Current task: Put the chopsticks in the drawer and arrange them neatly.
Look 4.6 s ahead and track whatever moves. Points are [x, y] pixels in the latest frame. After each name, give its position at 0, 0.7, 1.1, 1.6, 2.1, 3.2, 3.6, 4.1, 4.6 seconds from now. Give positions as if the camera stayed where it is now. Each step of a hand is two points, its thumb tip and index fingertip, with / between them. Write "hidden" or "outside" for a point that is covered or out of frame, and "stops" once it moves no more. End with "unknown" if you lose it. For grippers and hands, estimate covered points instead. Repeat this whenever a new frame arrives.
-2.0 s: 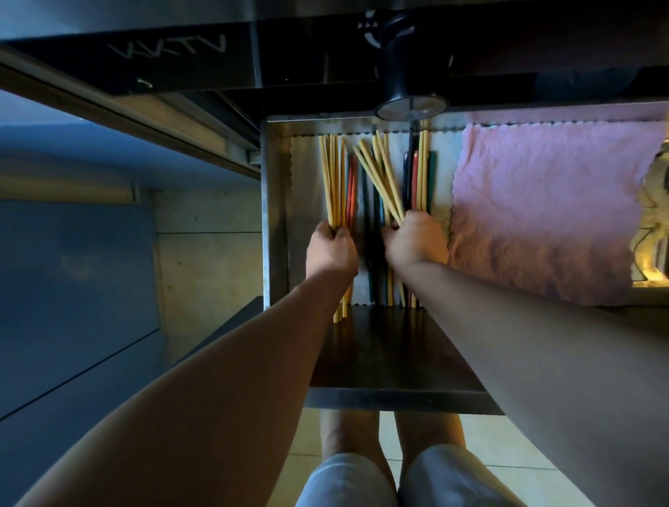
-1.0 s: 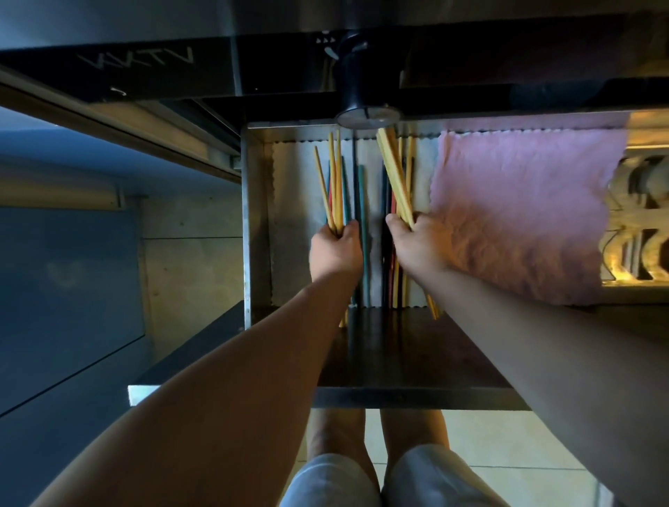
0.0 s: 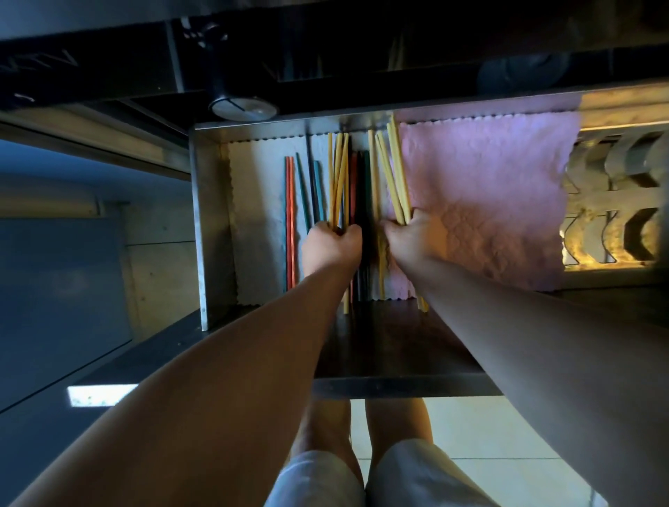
bundle of bamboo chopsticks: [340, 224] [283, 221] [287, 221] [310, 220] [337, 217] [343, 218] [296, 235] [250, 229] [241, 227]
bundle of bamboo chopsticks: [405, 218] [393, 215] [397, 216] [409, 217] [424, 215] [420, 214] [348, 224] [296, 222] [282, 222]
red chopsticks: [291, 225] [291, 225] [300, 221] [322, 223] [350, 219] [394, 221] hidden hidden hidden
single red chopstick: [353, 226] [353, 226] [353, 226] [353, 226] [380, 223] hidden hidden hidden hidden
left hand: [350, 225]/[344, 236] [285, 215]/[287, 232] [287, 213]/[291, 230] [312, 210]/[318, 226] [341, 210]/[344, 224] [349, 210]/[358, 223] [298, 216]/[312, 231] [254, 242]/[247, 226] [262, 271]/[251, 217]
right hand: [381, 217]/[393, 218] [376, 215]/[384, 218] [377, 220]/[380, 229] [386, 217]/[392, 227] [403, 216]/[408, 225] [395, 210]/[399, 225] [328, 211]/[325, 234] [276, 222]/[294, 216] [302, 225]/[304, 211]

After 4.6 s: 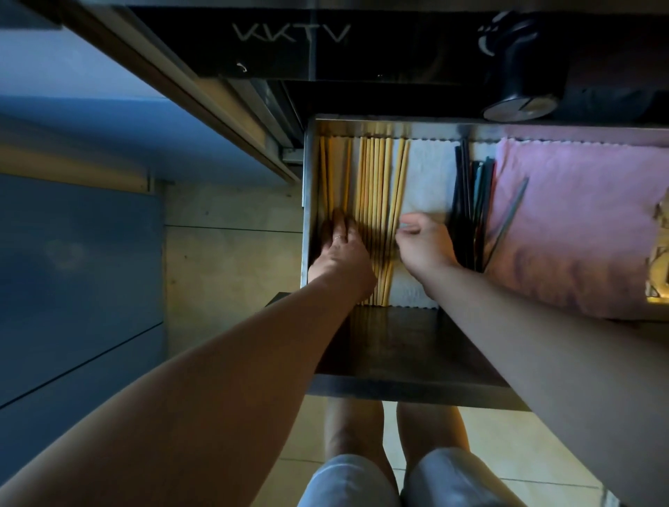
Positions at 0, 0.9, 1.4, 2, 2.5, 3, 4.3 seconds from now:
bundle of bamboo chopsticks: [378, 222] [378, 220] [372, 220] [373, 220] [363, 219] stops
gray-blue chopstick: [503, 231] [503, 231] [503, 231] [503, 231] [503, 231] [503, 231] [500, 246]
left hand: [354, 268]/[347, 213] [359, 276]/[354, 214] [360, 271]/[356, 211] [358, 267]/[378, 212] [358, 267]/[359, 206] [357, 268]/[374, 210] [460, 235]/[451, 233]
right hand: [403, 227]/[401, 213] [404, 232]/[395, 220] [400, 235]/[387, 219] [404, 233]/[390, 219] [397, 233]/[381, 218] [402, 231]/[392, 222] [507, 248]/[497, 240]

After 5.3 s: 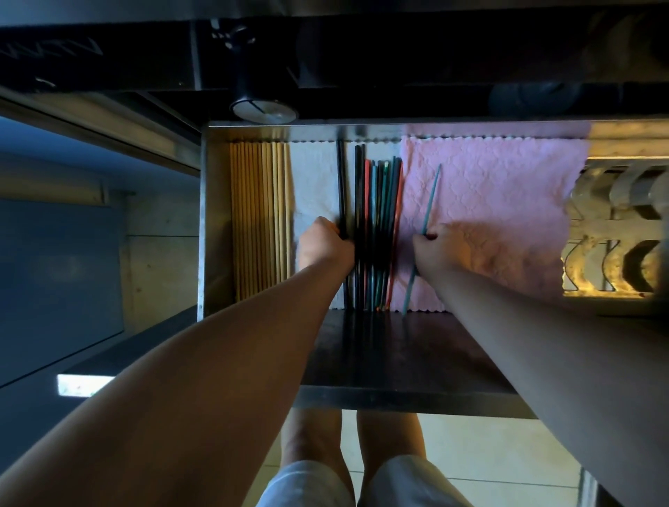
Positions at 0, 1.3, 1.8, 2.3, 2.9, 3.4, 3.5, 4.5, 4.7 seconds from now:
pair of long black chopsticks: [344, 224] [337, 226] [340, 227] [328, 229] [307, 229] [294, 227] stops
pair of black chopsticks: [360, 228] [359, 225] [360, 226] [359, 224] [354, 224] [325, 224] [319, 222] [310, 224] [310, 224]
left hand: [343, 243]/[341, 244] [350, 239]/[345, 243] [345, 243]/[346, 249] [341, 233]/[341, 248] [306, 248]/[312, 235] [283, 248]/[282, 235] [278, 253]/[276, 234] [270, 271]/[291, 219] [271, 273]/[294, 221]
right hand: [420, 233]/[419, 235] [370, 215]/[357, 223] [365, 212]/[358, 215] [368, 205]/[362, 212] [347, 206]/[357, 210] [318, 206]/[322, 210] [319, 206]/[320, 215] [299, 209]/[310, 212] [302, 206]/[319, 204]

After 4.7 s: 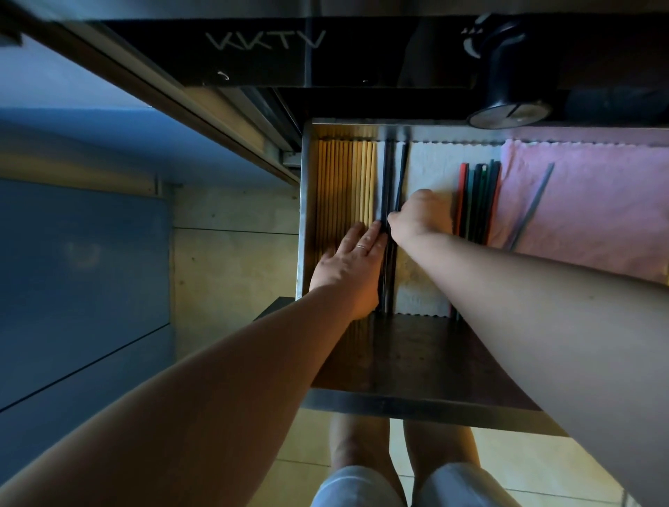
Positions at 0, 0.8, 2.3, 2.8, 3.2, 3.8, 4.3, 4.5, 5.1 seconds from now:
bunch of teal and dark chopsticks: hidden hidden [472, 241] [472, 241] [471, 240] [455, 240] [437, 240] [441, 239] [458, 235]
green and dark blue chopsticks: hidden hidden hidden hidden hidden hidden [481, 240] [480, 239] [516, 237]
gray-blue chopstick: [517, 231] [517, 231] [517, 231] [527, 243] [539, 244] stops
left hand: [360, 276]/[385, 223] [362, 279]/[394, 224] [391, 272]/[410, 231] [480, 265]/[466, 248] [473, 252]/[457, 253] [464, 242]/[451, 244] [441, 244]/[438, 243] [448, 242]/[450, 241] [468, 241]/[459, 234]
right hand: [392, 208]/[407, 207] [397, 217]/[402, 221] [451, 228]/[434, 232] [521, 256]/[508, 244] [538, 251]/[528, 245] [509, 250]/[490, 248] [483, 229]/[498, 219] [482, 229]/[485, 231] [519, 228]/[514, 228]

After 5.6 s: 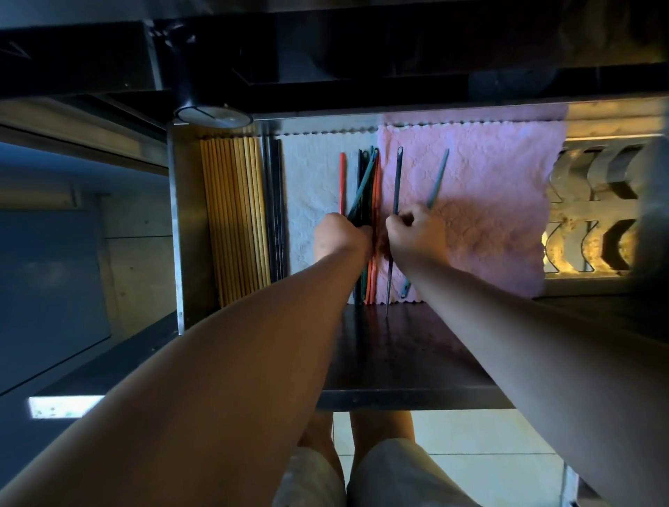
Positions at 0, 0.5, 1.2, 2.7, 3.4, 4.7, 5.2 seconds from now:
bunch of teal and dark chopsticks: [349, 222] [309, 218] [303, 227] [321, 228] [342, 226] [294, 227] [292, 227]
green and dark blue chopsticks: [394, 225] [376, 219] [369, 216] [412, 222] [445, 214] [326, 228] [319, 229]
single red chopstick: [342, 227] [342, 227] [342, 227] [342, 227] [364, 227] stops
left hand: [366, 227]/[358, 236] [314, 219]/[320, 227] [314, 225]/[312, 231] [328, 227]/[333, 227] [349, 231]/[353, 226] [285, 249]/[283, 203] [275, 266]/[287, 208]
right hand: [394, 217]/[392, 219] [367, 218]/[368, 227] [354, 209]/[363, 215] [402, 215]/[408, 214] [438, 208]/[435, 211] [345, 230]/[346, 217] [330, 229]/[328, 219]

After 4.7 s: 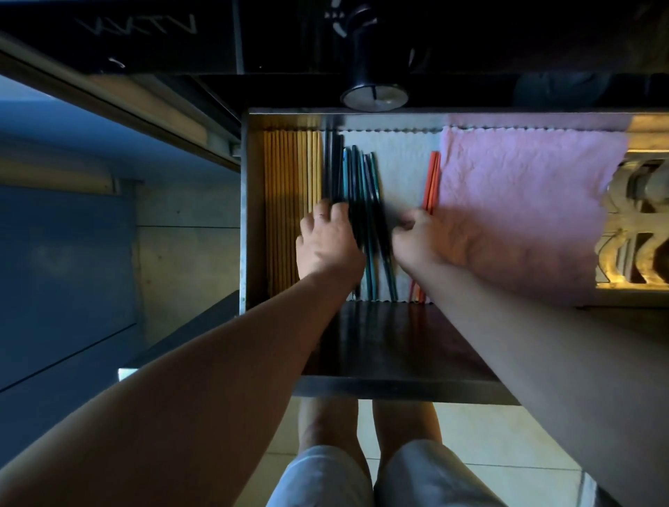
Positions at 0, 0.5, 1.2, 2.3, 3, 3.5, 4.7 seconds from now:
left hand: [345, 243]/[344, 198] [330, 259]/[347, 203] [329, 253]/[351, 210] [326, 266]/[358, 229] [330, 255]/[348, 208] [325, 258]/[356, 218] [328, 266]/[362, 230]
right hand: [402, 228]/[401, 215] [387, 226]/[383, 216] [372, 216]/[368, 212] [381, 210]/[384, 209] [365, 216]/[362, 218] [375, 218]/[378, 208] [392, 224]/[390, 221]

